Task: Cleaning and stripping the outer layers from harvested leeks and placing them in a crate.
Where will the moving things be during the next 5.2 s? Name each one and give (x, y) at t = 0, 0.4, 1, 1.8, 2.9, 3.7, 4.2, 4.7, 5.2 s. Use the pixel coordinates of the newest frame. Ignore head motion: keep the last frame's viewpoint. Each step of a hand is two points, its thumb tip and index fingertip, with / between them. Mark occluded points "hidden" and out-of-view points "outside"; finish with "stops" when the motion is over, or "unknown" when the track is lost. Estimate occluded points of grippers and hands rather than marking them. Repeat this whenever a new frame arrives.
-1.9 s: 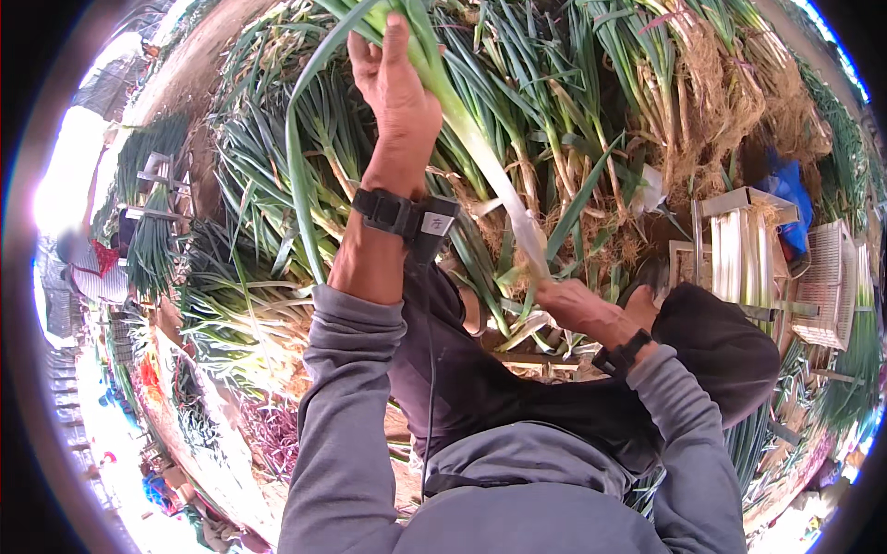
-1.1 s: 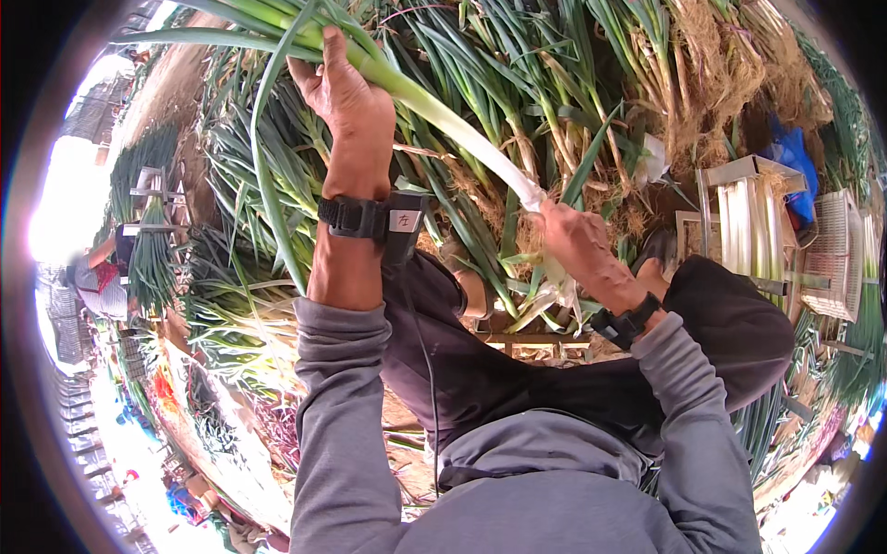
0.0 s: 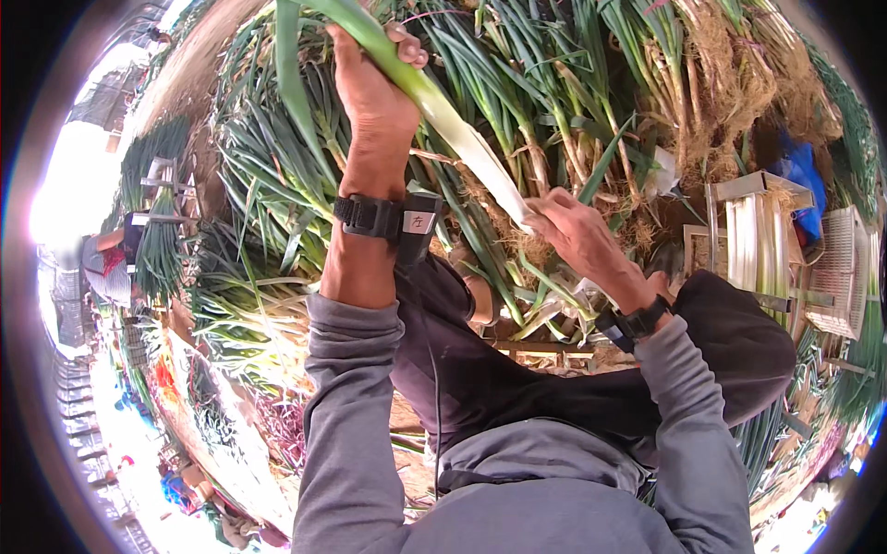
long leek with white stalk: (423, 94) (424, 98) (418, 98) (388, 100) (396, 96) (485, 86) (542, 75) hidden (835, 357)
left hand: (333, 22)/(374, 6) (335, 24)/outside (317, 30)/outside (292, 41)/(348, 6) (334, 65)/(346, 67) (458, 31)/(453, 29) (511, 57)/(513, 54) (590, 100)/(601, 106) (591, 113)/(592, 120)
right hand: (533, 224)/(531, 206) (564, 286)/(568, 279) (530, 210)/(531, 203) (578, 255)/(582, 241) (627, 315)/(616, 326) (594, 227)/(588, 203) (612, 109)/(592, 99) unknown

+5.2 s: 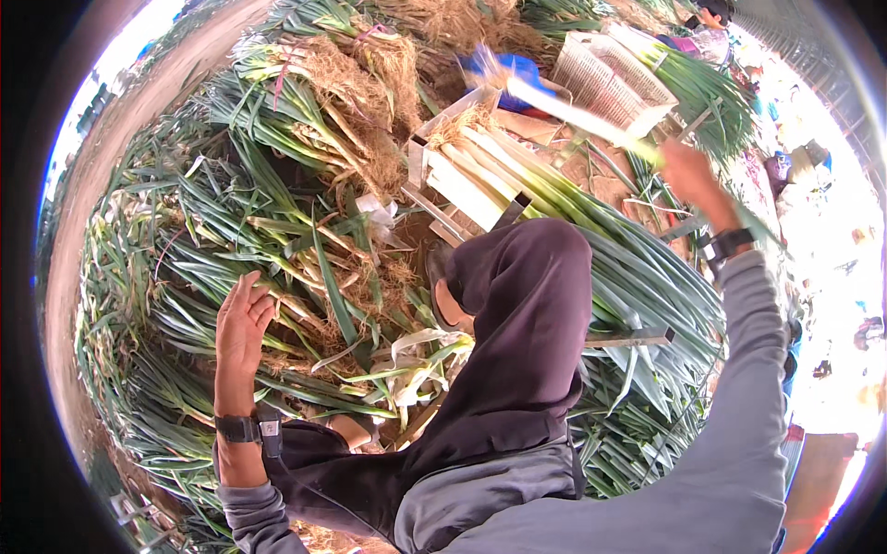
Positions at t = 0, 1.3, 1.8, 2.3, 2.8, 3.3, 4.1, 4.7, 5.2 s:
long leek with white stalk: (651, 152) (588, 183) (608, 187) (597, 193) (568, 183) hidden hidden hidden hidden
thick leek with fanned leaves: hidden hidden hidden hidden hidden hidden (306, 252) (188, 307) (160, 344)
left hand: (241, 279)/(256, 273) (274, 277)/(284, 272) (250, 305)/(261, 301) (259, 300)/(267, 293) (246, 317)/(251, 306) (181, 336)/(183, 327) (163, 352)/(179, 333) (177, 319)/(191, 315) (144, 334)/(156, 310)
right hand: (662, 166)/(670, 156) (584, 188)/(592, 180) (607, 196)/(617, 187) (602, 202)/(616, 202) (594, 199)/(606, 201) (390, 167)/(389, 171) (339, 306)/(340, 294) (267, 329)/(240, 304) (282, 391)/(262, 360)

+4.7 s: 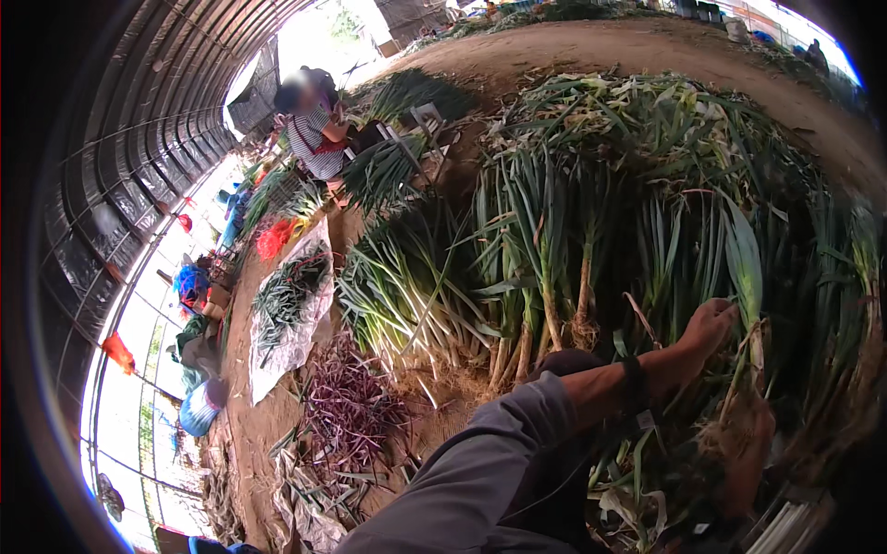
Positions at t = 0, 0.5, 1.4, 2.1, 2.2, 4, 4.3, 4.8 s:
thick leek with fanned leaves: (753, 325) (732, 299) (743, 376) (724, 333) (727, 332) (720, 335) (730, 318) (720, 324)
long outer leek leaf: hidden hidden hidden hidden hidden (732, 463) (663, 487) hidden
left hand: (735, 303)/(732, 313) (733, 270)/(747, 279) (771, 342)/(773, 341) (741, 267)/(751, 270) (737, 262)/(751, 270) (754, 294)/(752, 276) (753, 277)/(749, 262) (736, 248)/(742, 249)
right hand: (736, 428)/(758, 397) (696, 458)/(720, 434) (761, 407)/(754, 405) (659, 480)/(661, 479) (670, 470)/(674, 468) (706, 469)/(710, 468) (648, 510)/(653, 502) (695, 408)/(696, 399)

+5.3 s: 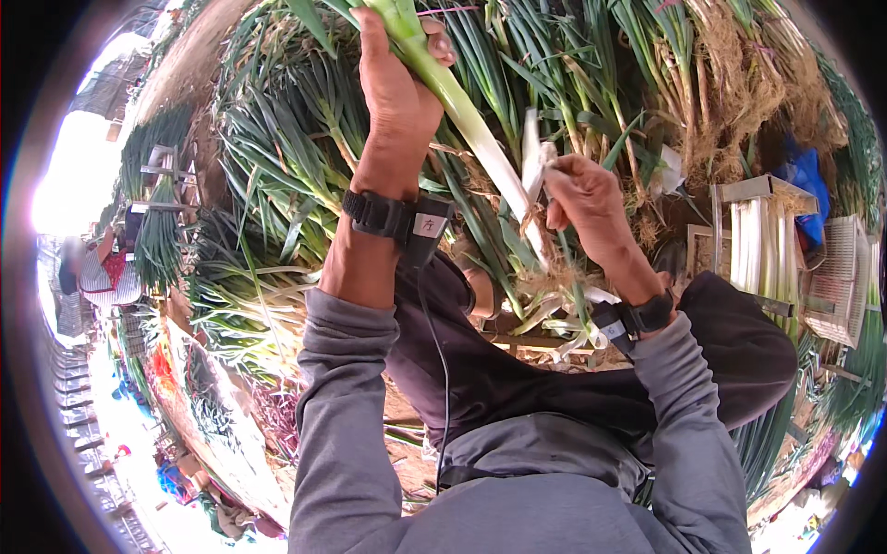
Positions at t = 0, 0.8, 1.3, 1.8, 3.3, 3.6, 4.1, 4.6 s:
thick leek with fanned leaves: (446, 90) (424, 98) (437, 92) (439, 98) (454, 92) (467, 91) (477, 95) (477, 86)
left hand: (355, 14)/(410, 3) (303, 25)/(370, 6) (309, 20)/(382, 13) (318, 29)/(398, 17) (338, 8)/outside (338, 14)/outside (354, 10)/outside outside
right hand: (548, 178)/(543, 183) (558, 207)/(559, 192) (539, 187)/(545, 183) (576, 251)/(576, 248) (545, 195)/(539, 175) (543, 189)/(540, 176) (548, 182)/(541, 188) (562, 251)/(567, 253)

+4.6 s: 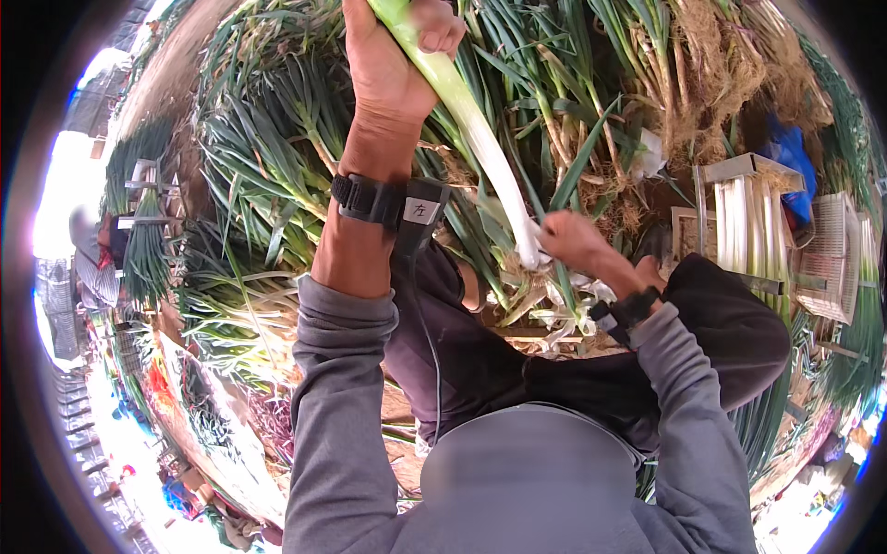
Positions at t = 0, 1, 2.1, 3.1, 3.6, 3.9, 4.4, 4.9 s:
thick leek with fanned leaves: (443, 76) (401, 94) (400, 23) (402, 55) (323, 70) (379, 45) (595, 21) hidden
left hand: outside (284, 18)/outside (313, 18)/(352, 0) (341, 44)/(363, 46) (310, 57)/(316, 53) (382, 51)/(368, 30) (546, 8)/(560, 1) (571, 51)/(578, 54)
right hand: (544, 239)/(549, 241) (508, 225)/(507, 212) (584, 235)/(612, 176) (559, 297)/(580, 288) (677, 364)/(661, 346) (569, 234)/(565, 216) (657, 32)/(611, 36) unknown

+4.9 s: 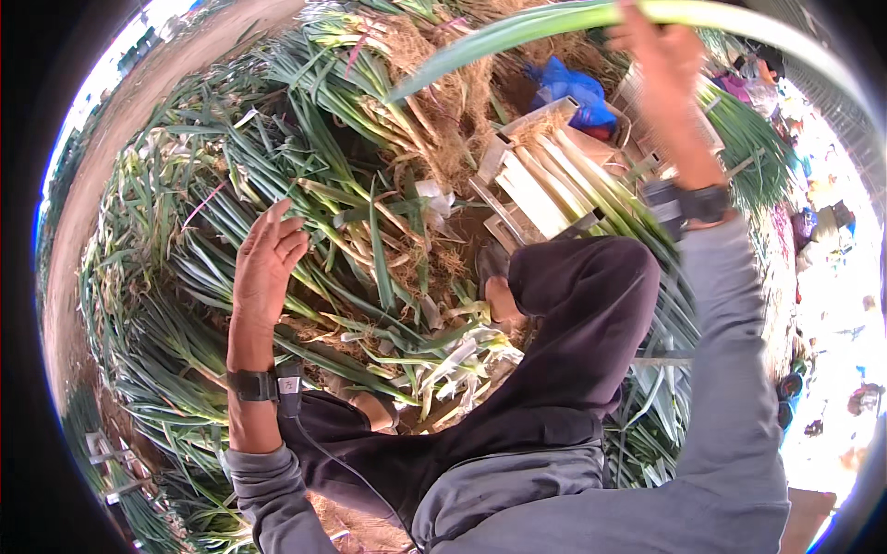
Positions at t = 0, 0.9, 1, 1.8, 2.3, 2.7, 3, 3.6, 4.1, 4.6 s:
thick leek with fanned leaves: (644, 11) (641, 200) (635, 204) (637, 205) (649, 204) hidden hidden hidden hidden hidden
slender leek with curved base: hidden hidden hidden hidden hidden (322, 209) (322, 209) (254, 247) (192, 345) (206, 330)
left hand: (270, 218)/(287, 204) (293, 227)/(302, 222) (298, 224)/(305, 221) (328, 222)/(334, 227) (325, 215)/(332, 210) (234, 247)/(248, 233) (198, 298)/(207, 276) (190, 309)/(205, 297) (174, 274)/(194, 265) (151, 270)/(168, 243)
right hand: (627, 3)/(629, 14) (644, 206)/(650, 199) (637, 206)/(642, 199) (637, 203)/(638, 189) (650, 183)/(648, 166) (418, 169)/(417, 160) (340, 294)/(340, 284) (317, 264)/(327, 272) (326, 359)/(313, 336) (250, 316)/(248, 302)

